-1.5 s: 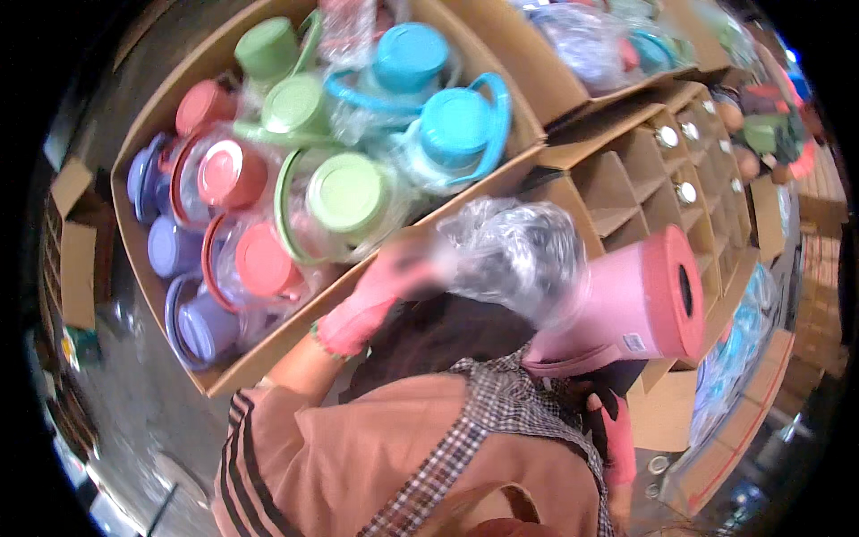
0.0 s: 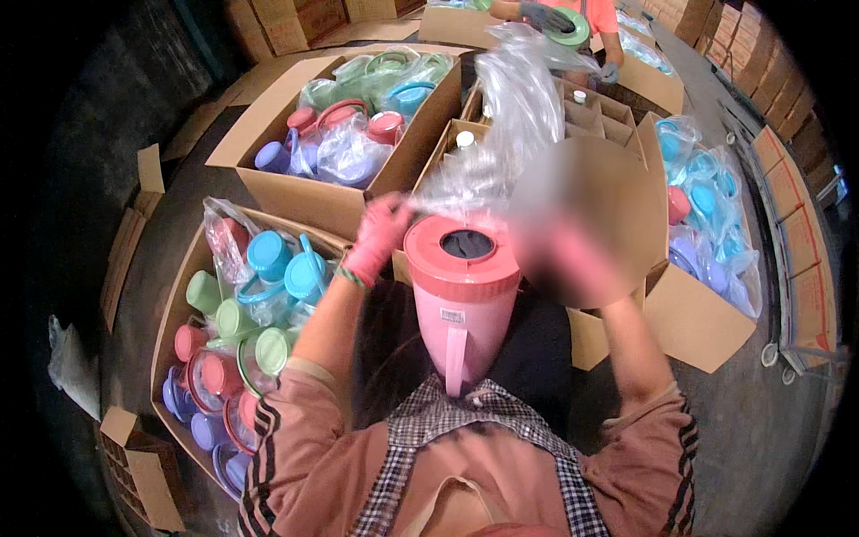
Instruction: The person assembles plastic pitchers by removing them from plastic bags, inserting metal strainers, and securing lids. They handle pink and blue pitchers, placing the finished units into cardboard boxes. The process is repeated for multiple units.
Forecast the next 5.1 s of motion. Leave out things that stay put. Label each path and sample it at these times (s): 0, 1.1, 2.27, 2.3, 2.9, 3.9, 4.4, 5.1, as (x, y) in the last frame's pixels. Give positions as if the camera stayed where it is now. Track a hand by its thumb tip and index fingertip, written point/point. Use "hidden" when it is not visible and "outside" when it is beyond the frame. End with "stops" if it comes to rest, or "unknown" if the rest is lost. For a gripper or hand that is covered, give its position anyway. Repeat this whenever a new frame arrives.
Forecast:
pink thermos pitcher: (463, 302) (463, 302) (558, 283) (559, 284) (645, 462) (645, 415) (581, 262) (412, 269)
clear plastic bag: (499, 141) (480, 244) (622, 337) (630, 341) (635, 489) (632, 447) (586, 312) (422, 273)
left hand: (409, 203)/(403, 205) (437, 315)/(438, 301) (450, 352)/(454, 309) (459, 347)/(467, 307) (597, 331)/(605, 311) (329, 334)/(324, 303) (331, 462)/(326, 456) (342, 533)/outside
right hand: (547, 230)/(543, 221) (518, 344)/(515, 327) (626, 344)/(664, 314) (626, 357)/(666, 331) (658, 495)/(674, 493) (643, 426)/(667, 417) (512, 283)/(518, 237) (424, 272)/(393, 239)

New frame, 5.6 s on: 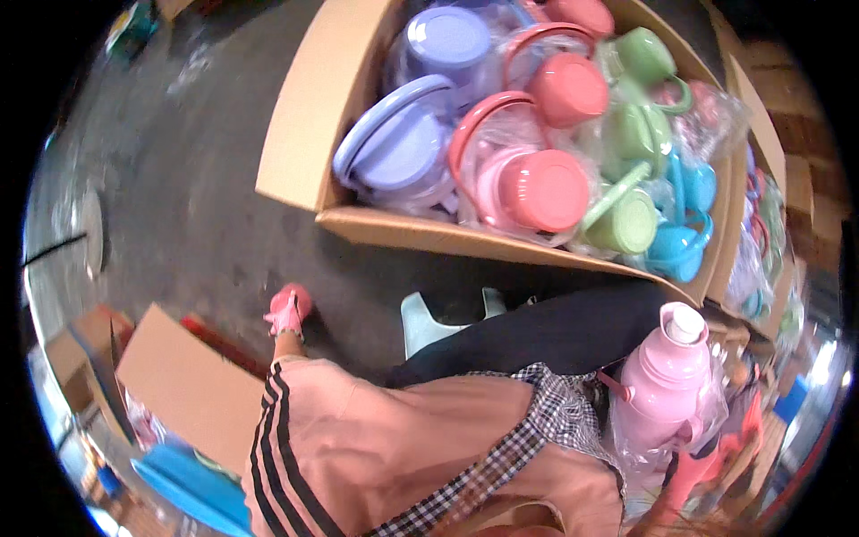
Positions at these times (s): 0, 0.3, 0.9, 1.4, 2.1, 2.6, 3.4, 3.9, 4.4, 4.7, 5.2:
pink thermos pitcher: (664, 389) (651, 413) (649, 438) (653, 440) (682, 512) (649, 485) (640, 522) (631, 464) outside outside (629, 521)
clear plastic bag: (664, 423) (643, 450) (645, 469) (655, 468) (670, 525) (633, 495) (623, 525) (608, 459) outside outside (624, 511)
coral red cup cap: (294, 301) (297, 303) (295, 305) (155, 152) (719, 443) (705, 491) (659, 530) (670, 459) outside outside (641, 526)
left hand: (296, 294)/(262, 320) (301, 281)/(295, 292) (277, 269)/(275, 279) (164, 165)/(132, 160) (690, 437)/(747, 400) (706, 485)/(737, 462) (688, 491)/(671, 475) (692, 439)/(699, 425) outside outside (651, 519)/(649, 514)
right hand: (679, 438)/(709, 426) (664, 458)/(688, 444) (653, 468)/(672, 458) (652, 463)/(682, 450) (645, 508)/(674, 502) (623, 482)/(632, 484) (598, 530)/(619, 511) (591, 457)/(605, 448) outside outside (616, 510)/(612, 511)

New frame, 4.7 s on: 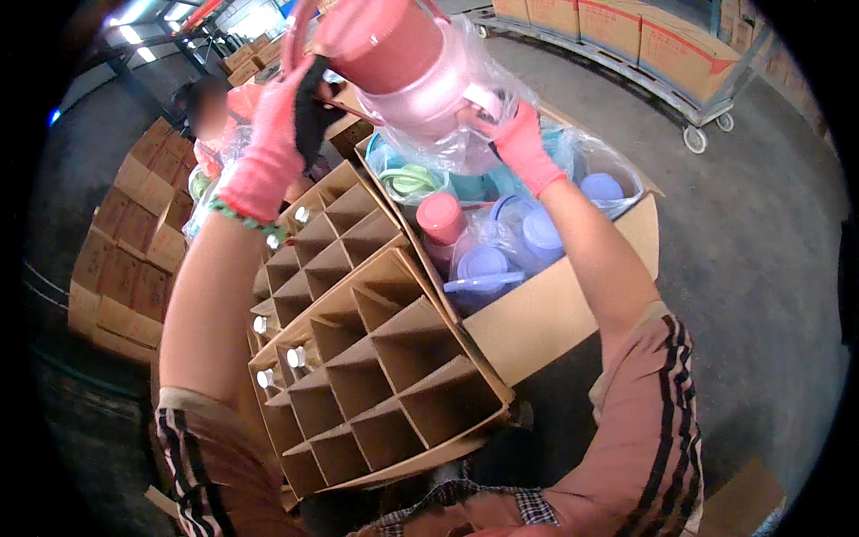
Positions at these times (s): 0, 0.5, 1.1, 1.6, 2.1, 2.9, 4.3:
pink thermos pitcher: (429, 87) (470, 145) (493, 139) (506, 140) (503, 140) (481, 164) (415, 325)
clear plastic bag: (450, 114) (470, 177) (498, 162) (506, 161) (498, 163) (478, 185) (494, 200)
coral red cup cap: (380, 38) (456, 118) (493, 109) (497, 110) (501, 111) (464, 138) (411, 315)
left hand: (317, 64)/(321, 80) (417, 126)/(418, 141) (489, 234)/(497, 227) (517, 231)/(521, 217) (512, 239)/(518, 228) (412, 160)/(431, 154) (496, 222)/(489, 196)
right hand: (461, 117)/(478, 101) (487, 170)/(498, 159) (525, 149)/(533, 144) (523, 145)/(533, 134) (516, 150)/(524, 137) (493, 185)/(495, 169) (507, 172)/(522, 159)

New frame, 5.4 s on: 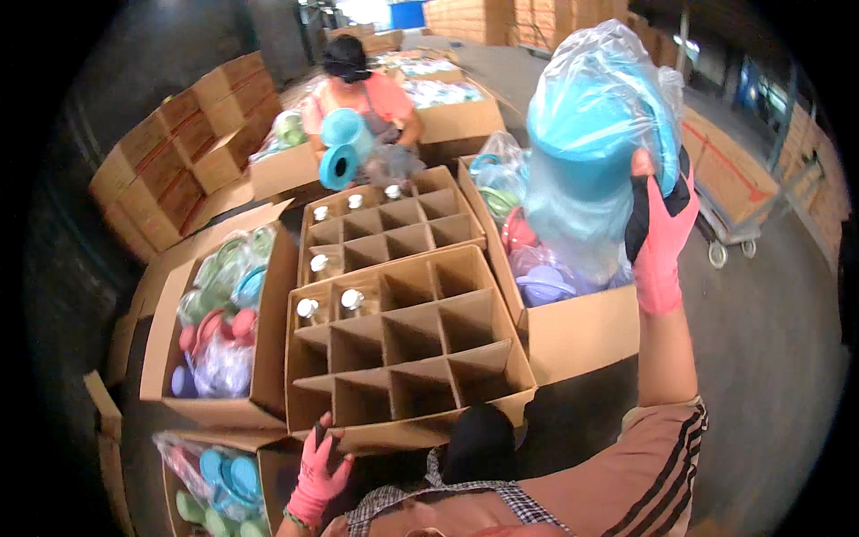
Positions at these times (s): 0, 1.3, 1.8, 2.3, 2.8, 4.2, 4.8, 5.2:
light blue thermos pitcher: (593, 154) (403, 467) (394, 454) (381, 461) (410, 444) (390, 463) (375, 405) (353, 450)
clear plastic bag: (601, 134) (388, 484) (379, 496) (381, 483) (388, 472) (333, 490) (362, 517) (377, 510)
round blue lid with black center: hidden hidden hidden hidden hidden (462, 433) (330, 347) (292, 416)
left hand: (348, 459)/(340, 433) outside/(353, 502) (365, 522)/(333, 492) (362, 511)/(339, 483) (369, 515)/(350, 488) (296, 507)/(290, 502) outside/(340, 533) (290, 487)/(260, 461)
right hand: (642, 161)/(651, 149) (500, 466)/(474, 417) (489, 428)/(459, 381) (325, 426)/(368, 358) (329, 465)/(385, 394) (410, 448)/(379, 429) (380, 505)/(388, 485) (371, 510)/(378, 493)

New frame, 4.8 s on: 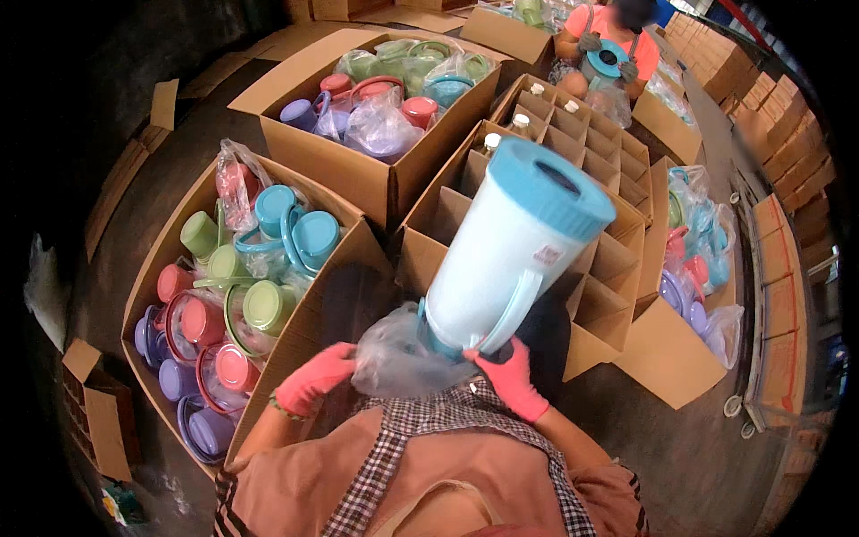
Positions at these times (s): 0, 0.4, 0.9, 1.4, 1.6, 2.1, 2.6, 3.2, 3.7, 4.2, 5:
light blue thermos pitcher: (503, 262) (454, 286) (456, 282) (454, 279) (458, 266) (458, 266) (458, 266) (458, 266) (458, 266) (458, 266) (468, 261)
clear plastic bag: (400, 356) (419, 357) stops
round blue lid with black center: (553, 185) (467, 210) (469, 200) (466, 195) (483, 177) (465, 100) (423, 120) (430, 137) (392, 125) (332, 130) (370, 203)
shiny silver thermos liner: (535, 173) (535, 173) (535, 173) (535, 173) (535, 173) (535, 173) (535, 173) (538, 185) (586, 106) (449, 92) (479, 214)
left hand: (370, 360)/(377, 358) (412, 276)/(399, 227) (439, 184)/(430, 153) (441, 194)/(432, 160) (472, 230)/(451, 155) (452, 127)/(443, 113) (399, 141)/(405, 137) (401, 150)/(410, 147) (372, 140)/(394, 123) (358, 115)/(385, 102) (394, 181)/(424, 175)
right hand: (466, 354)/(482, 340) (448, 354)/(457, 342) (536, 197)/(520, 189) (530, 183)/(516, 183) (554, 155)/(512, 150) (461, 140)/(480, 93) (544, 123)/(540, 144) (532, 190)/(550, 180) (660, 110)/(661, 119) (521, 162)/(513, 141) (496, 230)/(490, 196)

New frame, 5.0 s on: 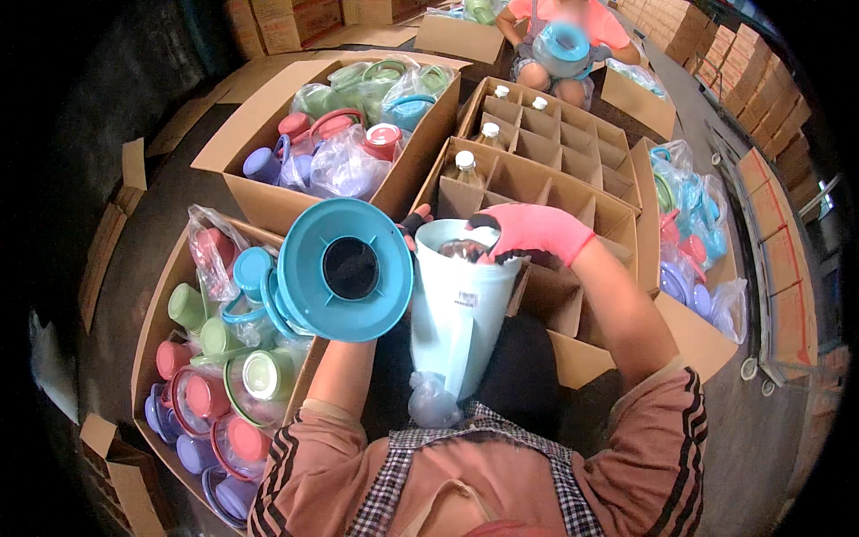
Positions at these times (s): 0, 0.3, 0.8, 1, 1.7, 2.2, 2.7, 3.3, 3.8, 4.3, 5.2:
light blue thermos pitcher: (460, 309) (461, 320) (449, 351) stops
round blue lid with black center: (346, 268) (347, 287) (468, 203) (467, 224) (464, 242) (462, 238) (465, 249) (464, 257) (456, 271) (456, 279) (451, 289)
shiny silver thermos liner: (464, 252) (462, 273) (461, 255) (461, 255) hidden hidden hidden hidden hidden hidden hidden
left hand: (367, 240)/(398, 227) (372, 232)/(403, 216) (403, 193)/(426, 183) (419, 213)/(430, 208) (414, 241)/(425, 229) (410, 223)/(416, 208) (426, 313)/(433, 242) (442, 322)/(445, 263) (405, 240)/(414, 218) (431, 223)/(431, 241) (522, 241)/(500, 260)
right hand: (485, 269)/(473, 230) (473, 283)/(458, 245) (531, 170)/(494, 181) (525, 188)/(495, 192) (510, 218)/(486, 208) (500, 227)/(495, 215) (499, 307)/(509, 253) (498, 311)/(503, 268) (526, 233)/(493, 234) (490, 229)/(479, 248) (514, 257)/(509, 293)

